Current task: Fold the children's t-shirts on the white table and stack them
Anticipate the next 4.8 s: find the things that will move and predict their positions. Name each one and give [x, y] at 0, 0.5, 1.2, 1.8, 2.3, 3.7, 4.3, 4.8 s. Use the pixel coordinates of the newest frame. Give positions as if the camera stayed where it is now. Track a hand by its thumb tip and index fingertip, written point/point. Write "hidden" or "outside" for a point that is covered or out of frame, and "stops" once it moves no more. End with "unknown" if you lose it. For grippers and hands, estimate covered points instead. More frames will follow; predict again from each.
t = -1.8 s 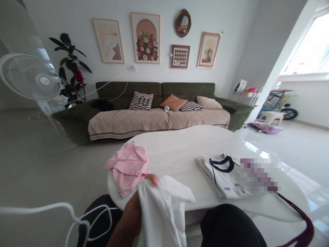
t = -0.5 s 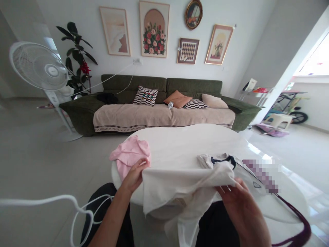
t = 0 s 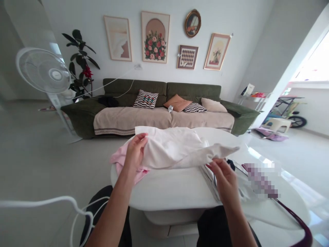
white t-shirt with cartoon print: [179, 147] [170, 165] [172, 171] [187, 147] [173, 158] [173, 171] [172, 166] [172, 167]
left hand: [145, 141]/[144, 137] [164, 198]/[163, 183] [150, 205]/[152, 205] [119, 136]/[117, 136] [133, 116]/[136, 115] [167, 182]/[166, 169] [166, 181]/[165, 168] [152, 182]/[153, 174]
right hand: [214, 166]/[212, 167] [196, 184]/[188, 176] [216, 156]/[211, 155] [243, 114]/[235, 108] unknown

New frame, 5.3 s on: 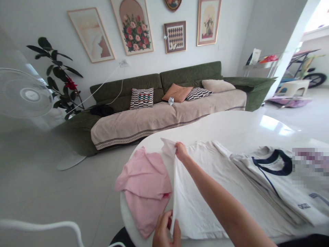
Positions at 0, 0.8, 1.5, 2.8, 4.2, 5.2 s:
white t-shirt with cartoon print: [208, 189] [208, 189] [213, 190] [223, 188] [235, 190] [235, 190]
left hand: [178, 220]/[178, 214] [209, 230]/[215, 219] [216, 230]/[222, 224] [215, 237]/[223, 231] [217, 234]/[225, 231] [217, 234]/[225, 230]
right hand: [170, 144]/[171, 143] [192, 149]/[187, 144] [197, 151]/[195, 143] [178, 166]/[180, 155] [180, 169]/[182, 158] [180, 169]/[183, 158]

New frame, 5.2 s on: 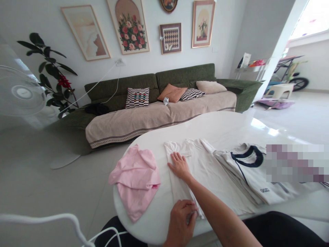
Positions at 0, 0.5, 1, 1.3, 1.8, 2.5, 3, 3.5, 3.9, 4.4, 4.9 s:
left hand: [193, 214]/[200, 211] [194, 215]/[201, 212] [193, 214]/[200, 211] [193, 214]/[200, 211] [193, 215]/[200, 211] [193, 215]/[201, 212] [193, 214]/[200, 212] [194, 214]/[201, 212] [196, 214]/[201, 211] [196, 181]/[191, 169] [196, 182]/[191, 169]

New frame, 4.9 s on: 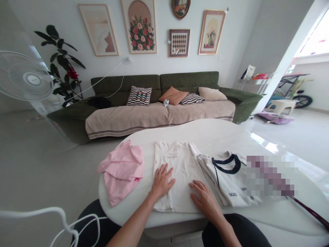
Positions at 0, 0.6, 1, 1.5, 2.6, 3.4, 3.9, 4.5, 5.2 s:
white t-shirt with cartoon print: [179, 176] [179, 176] [179, 176] [175, 179] [161, 176] [159, 182] [159, 199] [163, 191] [164, 189]
left hand: [174, 180]/[173, 168] [174, 180]/[173, 169] [173, 181]/[172, 169] [166, 184]/[167, 171] [166, 184]/[166, 171] [162, 209]/[160, 185] outside/[154, 232] [155, 171]/[156, 169] [154, 167]/[153, 166]
right hand: [194, 194]/[190, 185] [194, 194]/[190, 185] [194, 199]/[188, 187] [191, 153]/[190, 151] [156, 149]/[158, 143] [174, 230]/[167, 210] outside/[173, 236] [182, 169]/[179, 170] [184, 173]/[183, 173]

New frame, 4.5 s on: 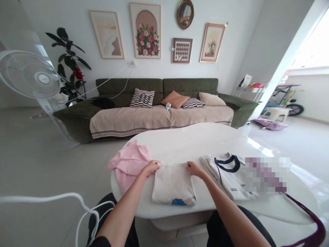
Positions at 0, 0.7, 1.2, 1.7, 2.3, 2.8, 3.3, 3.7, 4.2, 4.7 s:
white t-shirt with cartoon print: [174, 184] [173, 183] [182, 157] [177, 180] [182, 186] [179, 187] [183, 185] [232, 169] [235, 174] [233, 173]
left hand: [165, 167]/[165, 165] [162, 164]/[161, 163] [159, 158]/[162, 156] [182, 187]/[176, 174] [183, 182]/[186, 175] [168, 176]/[167, 168] [172, 182]/[170, 180] [216, 167]/[209, 157] [224, 177]/[212, 163] [151, 171]/[150, 163]
right hand: [188, 166]/[186, 167] [190, 170]/[189, 170] [203, 176]/[197, 172] [195, 180]/[188, 172] [171, 214]/[166, 203] [189, 186]/[188, 177] [195, 173]/[193, 171] [239, 159]/[237, 156] [236, 162]/[238, 154] [222, 168]/[223, 163]

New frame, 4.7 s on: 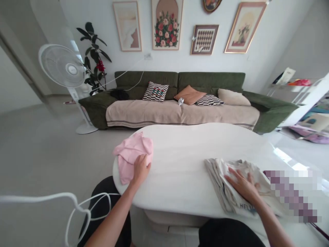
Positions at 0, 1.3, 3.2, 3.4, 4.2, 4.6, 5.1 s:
pink t-shirt: [134, 155] [168, 183] [185, 135] [181, 163] [168, 179] [170, 173] [170, 169]
left hand: [150, 164]/[150, 156] [146, 153]/[147, 160] [33, 66]/[49, 69] [79, 85]/[83, 95] [160, 176]/[159, 164] [163, 164]/[162, 154] [164, 160]/[163, 150]
right hand: [229, 176]/[231, 171] [193, 182]/[197, 178] unknown

